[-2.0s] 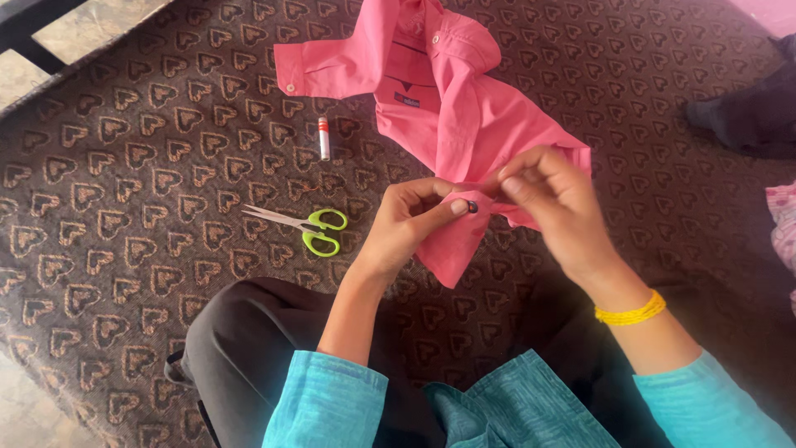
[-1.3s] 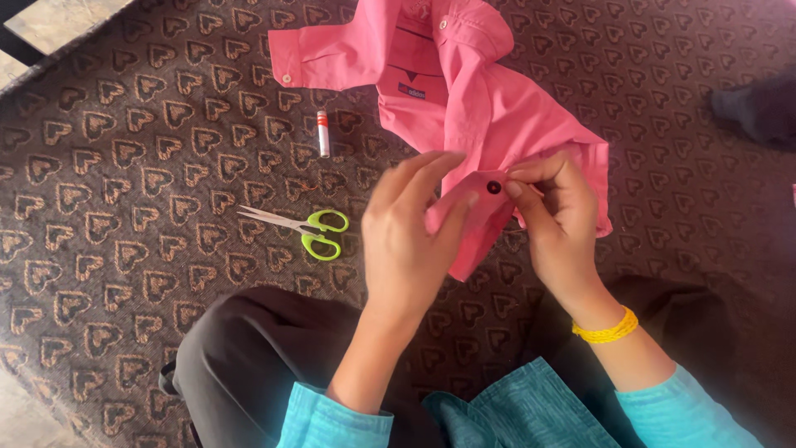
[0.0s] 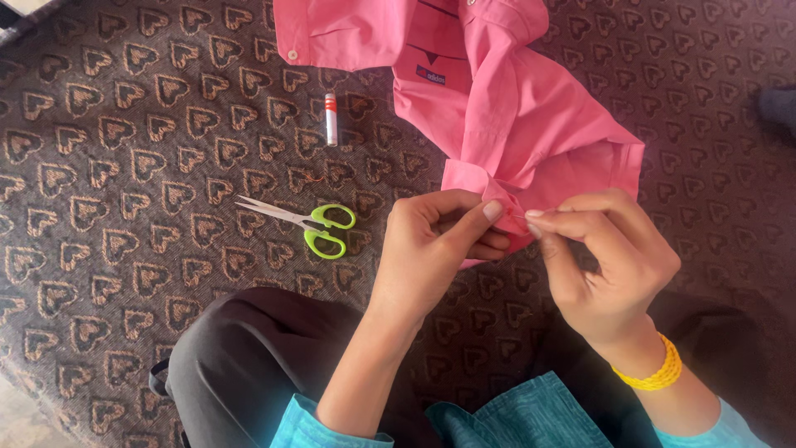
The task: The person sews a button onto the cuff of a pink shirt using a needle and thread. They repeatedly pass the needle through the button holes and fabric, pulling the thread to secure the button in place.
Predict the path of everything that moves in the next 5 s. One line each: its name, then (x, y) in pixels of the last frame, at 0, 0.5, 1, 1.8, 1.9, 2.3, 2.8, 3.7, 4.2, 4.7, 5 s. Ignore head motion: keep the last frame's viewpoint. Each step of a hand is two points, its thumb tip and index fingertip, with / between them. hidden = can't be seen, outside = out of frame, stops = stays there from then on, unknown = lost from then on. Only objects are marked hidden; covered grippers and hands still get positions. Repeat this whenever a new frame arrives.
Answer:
sewing needle with thread: (521, 219) (516, 218) (510, 216) (514, 221) (513, 221) (504, 217) (514, 230) hidden hidden hidden hidden
left hand: (494, 204)/(504, 214) (494, 204)/(504, 218) (490, 205)/(501, 220) (491, 205)/(504, 223) (492, 205)/(504, 224) (493, 208)/(495, 216) (509, 236)/(496, 221) (512, 232)/(510, 226) (516, 234)/(514, 208) (525, 246)/(535, 217) (524, 255)/(529, 227)
right hand: (541, 218)/(543, 215) (535, 216)/(540, 215) (546, 218)/(532, 215) (530, 218)/(537, 220) (529, 218)/(536, 220) (532, 224)/(525, 222) (527, 230)/(522, 225) (539, 240)/(529, 242) (539, 236)/(524, 233) (542, 232)/(534, 234) (540, 240)/(535, 242)

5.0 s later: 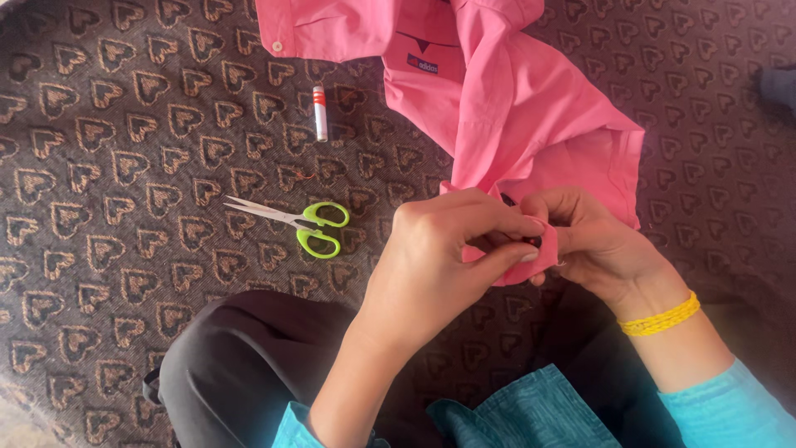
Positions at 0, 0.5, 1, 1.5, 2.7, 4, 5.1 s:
black button: (532, 241) (537, 238) (536, 241) (523, 230) (493, 176) (493, 162) (451, 150)
sewing needle with thread: hidden hidden hidden hidden hidden (494, 163) (546, 172)
left hand: (526, 252)/(531, 223) (527, 248)/(525, 219) (532, 252)/(527, 222) (515, 238)/(516, 213) (476, 185)/(470, 176) (484, 172)/(484, 172) (442, 154)/(443, 157)
right hand: (541, 234)/(536, 235) (550, 226)/(540, 232) (543, 225)/(547, 204) (531, 212)/(539, 193) (517, 183)/(516, 160) (506, 164)/(505, 150) (566, 165)/(561, 169)

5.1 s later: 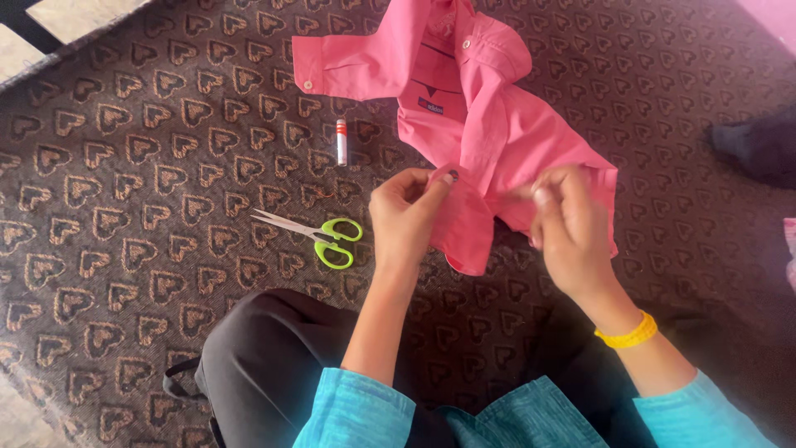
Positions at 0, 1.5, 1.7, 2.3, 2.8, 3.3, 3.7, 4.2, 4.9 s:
pink shirt: (490, 137) (508, 136) (508, 134) (500, 131) stops
black button: (453, 175) (473, 182) (482, 185) (482, 184) (483, 185) (490, 189) hidden hidden hidden
sewing needle with thread: (529, 193) (679, 199) (573, 201) (491, 196) (492, 196) (495, 197) (499, 201) hidden hidden
left hand: (446, 178)/(446, 182) (464, 188)/(459, 181) (474, 190)/(469, 185) (473, 186)/(470, 184) (474, 186)/(470, 186) (479, 192)/(475, 183) (479, 204)/(494, 187) stops
right hand: (544, 187)/(540, 191) (688, 205)/(683, 210) (593, 205)/(584, 207) (505, 205)/(496, 202) (505, 204)/(497, 202) (507, 203)/(500, 203) (505, 203)/(496, 205) (510, 211)/(501, 212) (516, 198)/(515, 199)

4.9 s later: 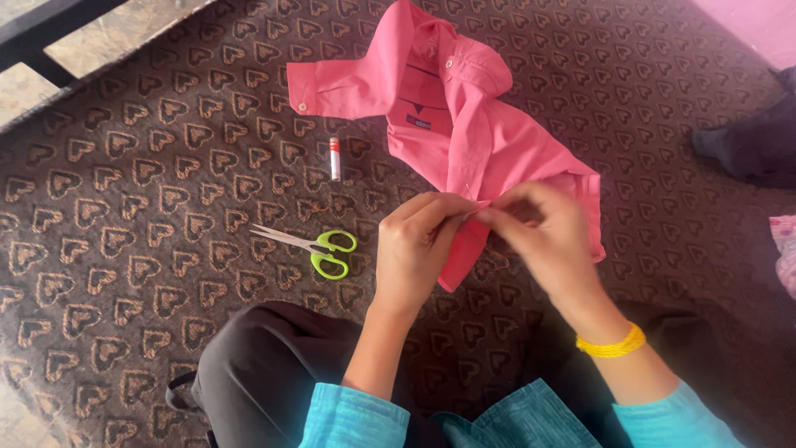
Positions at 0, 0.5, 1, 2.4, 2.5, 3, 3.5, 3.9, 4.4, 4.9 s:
pink shirt: (474, 151) (480, 149) (478, 150) (484, 159) (484, 162) (482, 163) (493, 162) (491, 160) (484, 162) (485, 157)
black button: hidden hidden hidden (454, 219) (458, 225) (431, 212) (462, 215) (480, 216) (494, 230) hidden
sewing needle with thread: hidden hidden (474, 206) (592, 158) (635, 140) (626, 165) (619, 184) (511, 188) (491, 194) (497, 203)
left hand: (464, 214)/(471, 202) (458, 211)/(453, 195) (456, 215)/(455, 216) (449, 221)/(442, 213) (456, 224)/(450, 216) (433, 212)/(432, 211) (450, 214)/(458, 212) (471, 223)/(476, 218) (486, 237)/(491, 225) (492, 238)/(497, 227)
right hand: (495, 207)/(495, 208) (502, 195)/(497, 201) (486, 201)/(483, 203) (603, 158)/(598, 165) (647, 144)/(643, 152) outside (635, 187)/(641, 191) (519, 188)/(528, 198) (498, 194)/(499, 192) (503, 218)/(489, 216)

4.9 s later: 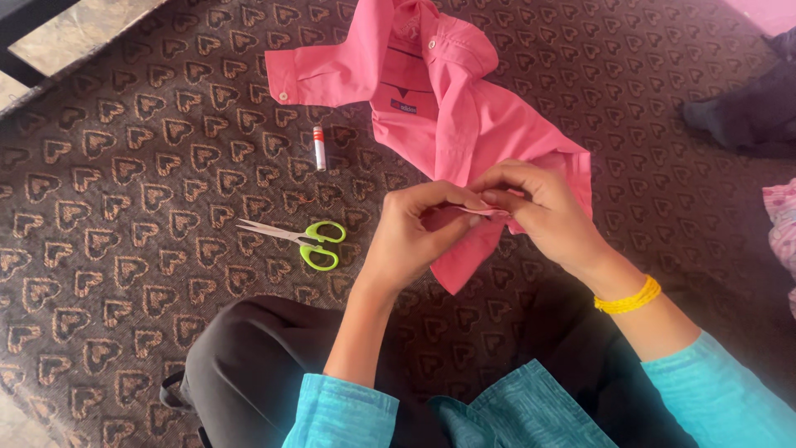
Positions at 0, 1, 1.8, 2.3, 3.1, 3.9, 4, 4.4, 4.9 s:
black button: hidden hidden hidden (483, 215) (480, 208) (478, 215) (475, 216) (474, 209) (469, 206)
sewing needle with thread: (479, 184) (493, 205) (491, 212) (509, 212) (507, 208) (506, 219) (506, 217) (504, 212) (501, 206)
left hand: (472, 219)/(477, 208) (469, 218)/(474, 212) (468, 222)/(472, 211) (472, 222)/(474, 205) (470, 210)/(475, 199) (468, 214)/(470, 209) (468, 216)/(468, 213) (466, 211)/(465, 204) (461, 209)/(460, 205)
right hand: (485, 198)/(470, 198) (513, 202)/(506, 196) (515, 203)/(504, 202) (510, 209)/(496, 207) (496, 209)/(496, 214) (516, 208)/(504, 207) (515, 208)/(501, 208) (490, 209)/(485, 196) (482, 208)/(477, 203)

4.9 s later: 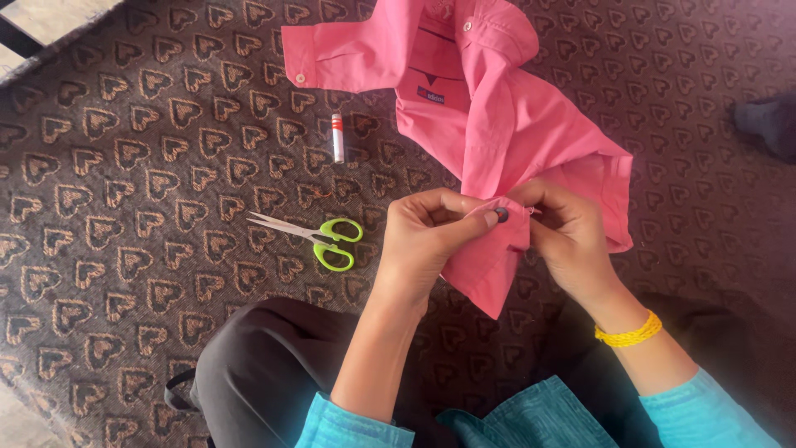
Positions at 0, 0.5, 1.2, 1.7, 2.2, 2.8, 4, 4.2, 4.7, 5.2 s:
pink shirt: (496, 129) (496, 127) (505, 134) (491, 138) (488, 132) (500, 142) (510, 144) (518, 141) (506, 137) (506, 135)
black button: (501, 214) (496, 210) (493, 199) (469, 197) (448, 195) (454, 209) (495, 201) (512, 204) (517, 200) (517, 199)
sewing needle with thread: (532, 212) (527, 208) (496, 200) (492, 210) (526, 182) (728, 166) (703, 195) (585, 221) (530, 224) (522, 232)
left hand: (492, 217)/(490, 211) (487, 212)/(486, 208) (483, 207)/(483, 198) (478, 204)/(482, 201) (440, 195)/(442, 192) (449, 205)/(444, 200) (485, 201)/(488, 191) (503, 208)/(507, 197) (507, 203)/(510, 193) (507, 201)/(510, 191)
right hand: (511, 213)/(505, 207) (505, 209)/(501, 205) (501, 207)/(505, 189) (501, 207)/(504, 210) (542, 180)/(541, 187) (758, 161)/(758, 169) (723, 206)/(717, 192) (601, 228)/(592, 204) (542, 230)/(539, 213) (536, 237)/(526, 218)

